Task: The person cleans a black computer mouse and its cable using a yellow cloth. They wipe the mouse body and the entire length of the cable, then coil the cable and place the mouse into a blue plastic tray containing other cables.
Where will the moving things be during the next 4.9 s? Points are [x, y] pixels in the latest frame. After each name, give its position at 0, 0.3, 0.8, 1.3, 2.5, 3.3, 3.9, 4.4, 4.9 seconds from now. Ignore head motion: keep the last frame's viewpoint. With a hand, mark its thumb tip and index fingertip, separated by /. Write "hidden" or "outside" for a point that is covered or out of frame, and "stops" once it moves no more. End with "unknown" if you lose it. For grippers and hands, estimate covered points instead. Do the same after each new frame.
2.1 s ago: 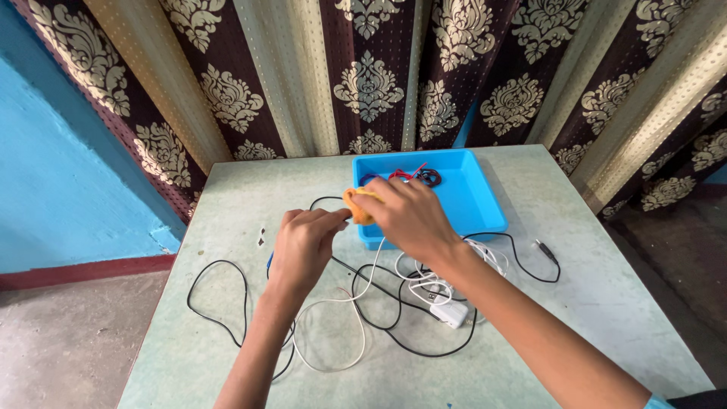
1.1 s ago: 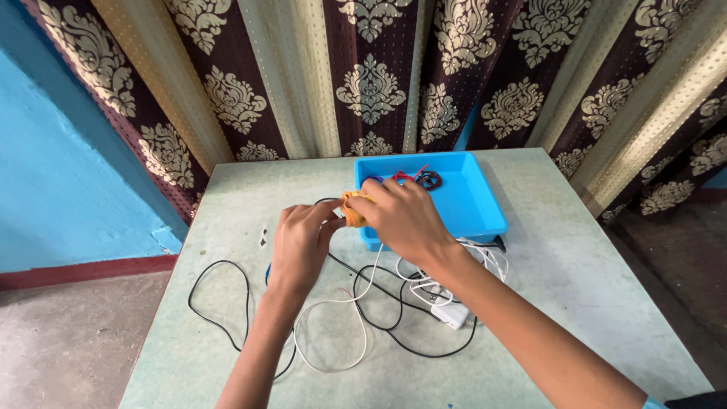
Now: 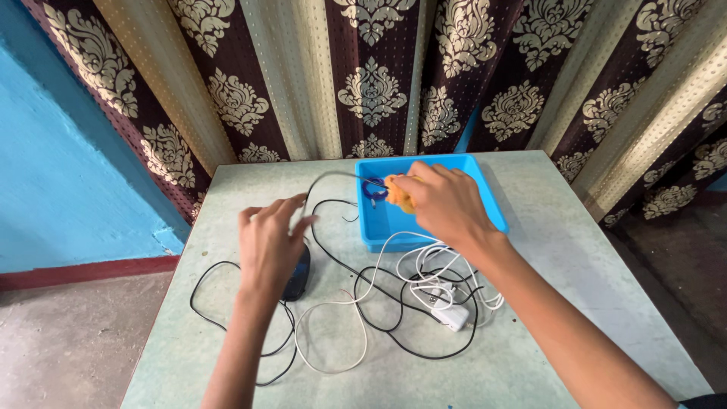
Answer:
yellow cloth: [398, 193] [372, 194] [361, 201] [371, 198] [359, 193] [376, 200] [391, 215] [411, 208] [497, 219]
black mouse cable with blue tape: [335, 174] [346, 192] [345, 208] [349, 197] [345, 207] [346, 203] [347, 206] [368, 213] [402, 209]
left hand: [314, 214]/[305, 195] [331, 208]/[264, 162] [340, 216]/[345, 205] [336, 209]/[339, 199] [356, 218]/[343, 198] [327, 208]/[327, 205] [320, 212]/[323, 208] [343, 219]/[345, 219] [400, 209]/[395, 205]
right hand: [413, 195]/[396, 184] [386, 198]/[367, 187] [373, 205]/[358, 194] [390, 201]/[370, 189] [374, 199]/[362, 186] [400, 203]/[374, 182] [381, 226]/[410, 201] [427, 213]/[413, 195] [492, 208]/[504, 193]

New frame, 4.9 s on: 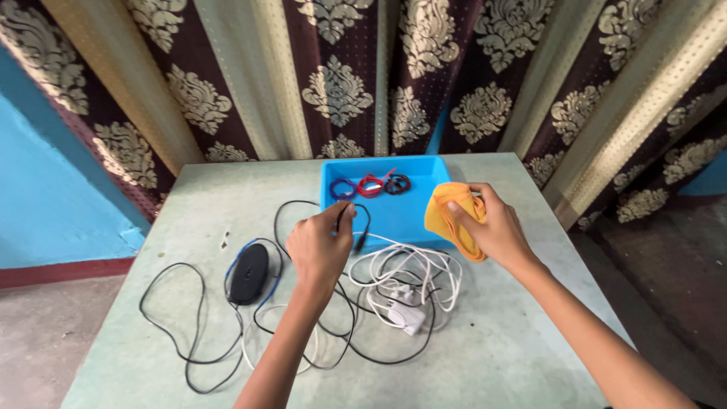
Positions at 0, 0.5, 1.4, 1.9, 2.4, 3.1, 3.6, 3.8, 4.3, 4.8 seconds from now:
yellow cloth: [454, 218] [455, 221] [490, 218] [489, 211] [494, 197] [459, 213] [496, 203] [506, 200] [495, 206] [482, 218]
black mouse cable with blue tape: [354, 208] [398, 187] [466, 196] [459, 212] [447, 206] [444, 208] [447, 195] [445, 191] [430, 207] [463, 214]
left hand: [352, 208]/[348, 204] [398, 190]/[394, 188] [470, 240]/[472, 223] [465, 216]/[450, 208] [450, 210]/[446, 201] [444, 210]/[449, 201] [415, 199]/[413, 189] [392, 196]/[389, 187] [372, 214]/[371, 205] [418, 214]/[410, 201]
right hand: [449, 206]/[463, 191] [473, 213]/[454, 216] [484, 206]/[485, 185] [485, 210]/[490, 185] [499, 198]/[502, 170] [473, 217]/[467, 195] [520, 208]/[501, 187] [532, 208]/[514, 181] [513, 215]/[503, 185] [491, 222]/[489, 197]

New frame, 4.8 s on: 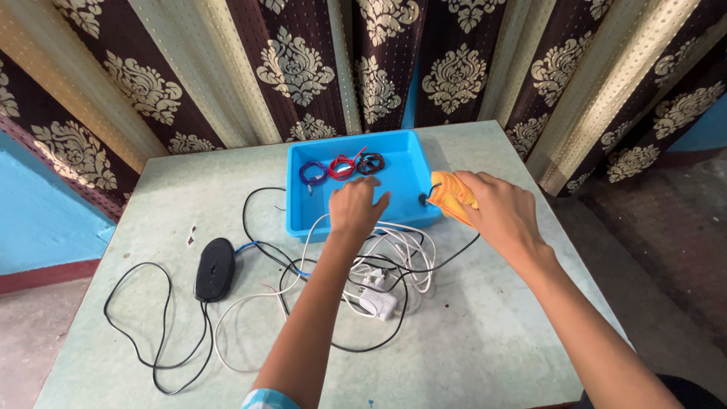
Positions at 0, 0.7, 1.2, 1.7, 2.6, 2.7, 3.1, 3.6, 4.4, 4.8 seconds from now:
yellow cloth: [452, 197] [452, 189] [502, 165] [469, 177] [452, 180] [463, 177] [477, 167] [457, 184] [465, 182] [488, 176]
black computer mouse: [215, 269] [215, 269] [280, 275] [299, 283] [261, 295] [294, 293] [272, 299] [263, 305] stops
black mouse cable with blue tape: [432, 193] [407, 172] [415, 158] [417, 168] [409, 167] [405, 162] [390, 161] [387, 203] [397, 178] [392, 173]
left hand: [389, 196]/[380, 183] [383, 175]/[382, 154] [326, 163]/[323, 147] [360, 207]/[345, 174] [402, 171]/[389, 170] [380, 166]/[365, 165] [303, 164]/[290, 170] [331, 208]/[321, 172] [336, 185]/[348, 188] [304, 205]/[301, 193]
right hand: [463, 200]/[459, 174] [460, 196]/[457, 168] [505, 173]/[507, 143] [489, 191]/[475, 153] [469, 188]/[454, 158] [483, 185]/[467, 153] [499, 177]/[481, 141] [484, 190]/[461, 162] [467, 191]/[466, 162] [506, 189]/[492, 152]

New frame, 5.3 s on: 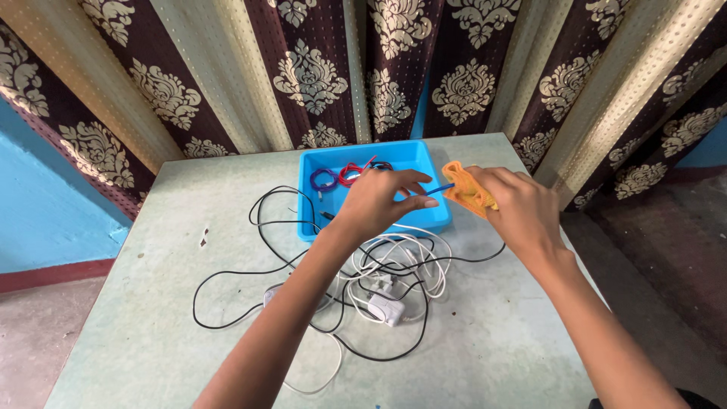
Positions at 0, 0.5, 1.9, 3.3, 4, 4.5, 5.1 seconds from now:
yellow cloth: [467, 190] [518, 173] [527, 163] [477, 181] [452, 189] [442, 200] [471, 173]
black computer mouse: [278, 298] [278, 298] [320, 290] [373, 254] [399, 245] [448, 240] [441, 211]
black mouse cable with blue tape: [438, 190] [432, 168] [420, 150] [390, 157] [434, 178] [397, 157] [421, 136]
left hand: [433, 204]/[427, 184] [351, 168]/[354, 164] [329, 149]/[330, 151] [323, 148]/[314, 149] [429, 185]/[428, 181] [352, 136]/[353, 137] [414, 171]/[389, 148]
right hand: [493, 199]/[471, 169] [528, 184]/[522, 151] [541, 174]/[537, 140] [490, 193]/[484, 157] [462, 201]/[456, 167] [450, 209]/[450, 180] [470, 163]/[475, 154]

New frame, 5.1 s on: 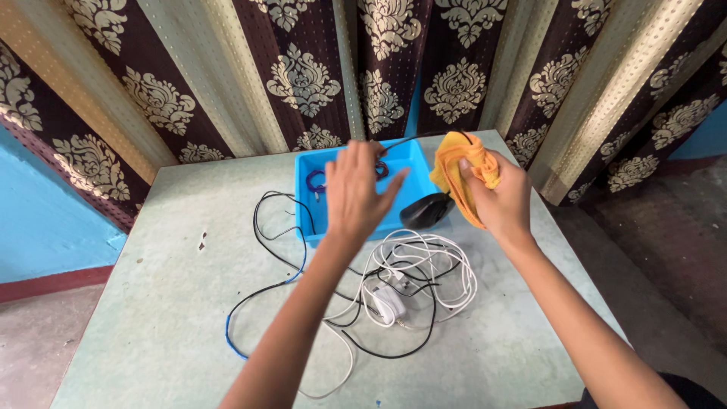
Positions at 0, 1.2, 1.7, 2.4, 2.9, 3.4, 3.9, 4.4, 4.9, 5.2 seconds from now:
yellow cloth: [462, 173] [413, 191] [411, 196] [390, 201] [420, 179] [415, 203] [473, 233] [482, 248] stops
black computer mouse: [427, 211] [397, 208] [395, 211] [373, 174] [420, 221] [360, 194] [362, 203] [352, 204] [320, 188] [331, 190]
black mouse cable with blue tape: [411, 137] [265, 291] [266, 292] [263, 291] [265, 291] [264, 295] [399, 126] [391, 150] [349, 96] [311, 86]
left hand: [405, 173]/[380, 151] [377, 165]/[412, 177] [394, 178]/[425, 175] [348, 157]/[392, 162] [403, 186]/[422, 187] [338, 176]/[363, 172] [354, 181]/[365, 186] [360, 185]/[354, 172] [336, 175]/[328, 136] [316, 91]/[333, 73]
right hand: [460, 162]/[465, 154] [428, 205]/[422, 169] [411, 208]/[405, 173] [401, 235]/[385, 197] [431, 197]/[412, 160] [438, 217]/[415, 199] [458, 226]/[465, 185] [406, 169]/[399, 131] [356, 92]/[356, 81] [311, 78]/[309, 67]

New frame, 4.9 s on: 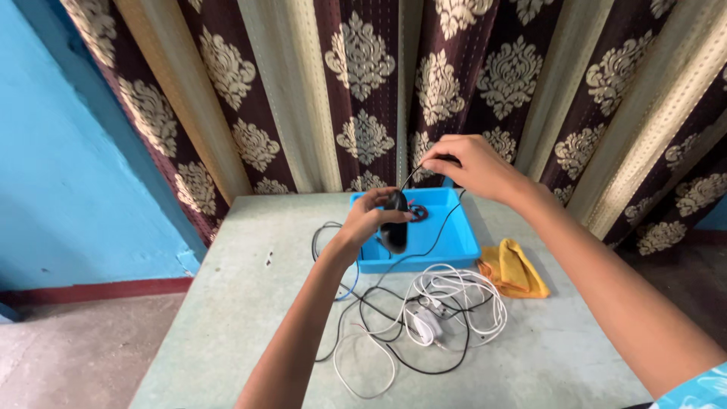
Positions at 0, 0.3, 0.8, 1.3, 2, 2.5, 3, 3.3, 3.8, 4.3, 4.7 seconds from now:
black computer mouse: [394, 223] [412, 221] [409, 205] [372, 184] [409, 150] [356, 152] [338, 147] [362, 163] [359, 170] [354, 167] [347, 176]
black mouse cable with blue tape: [418, 168] [408, 164] [401, 115] [398, 45] [395, 54] [364, 104] [370, 9] [368, 2] [351, 60] [346, 87] [345, 102]
left hand: [405, 215]/[396, 191] [409, 166]/[415, 157] [399, 102]/[425, 110] [376, 55]/[406, 68] outside [354, 1]/[368, 0] outside/[344, 1] outside/[375, 15] [369, 16]/[383, 38] [344, 27]/[357, 8] [337, 41]/[354, 26]
right hand: [427, 168]/[425, 161] [414, 162]/[411, 156] [394, 94]/[403, 78] [428, 55]/[452, 71] [410, 69]/[399, 74] [386, 134]/[389, 142] [436, 20]/[396, 45] outside [369, 14]/[388, 27] [359, 122]/[349, 96] [371, 161]/[370, 153]

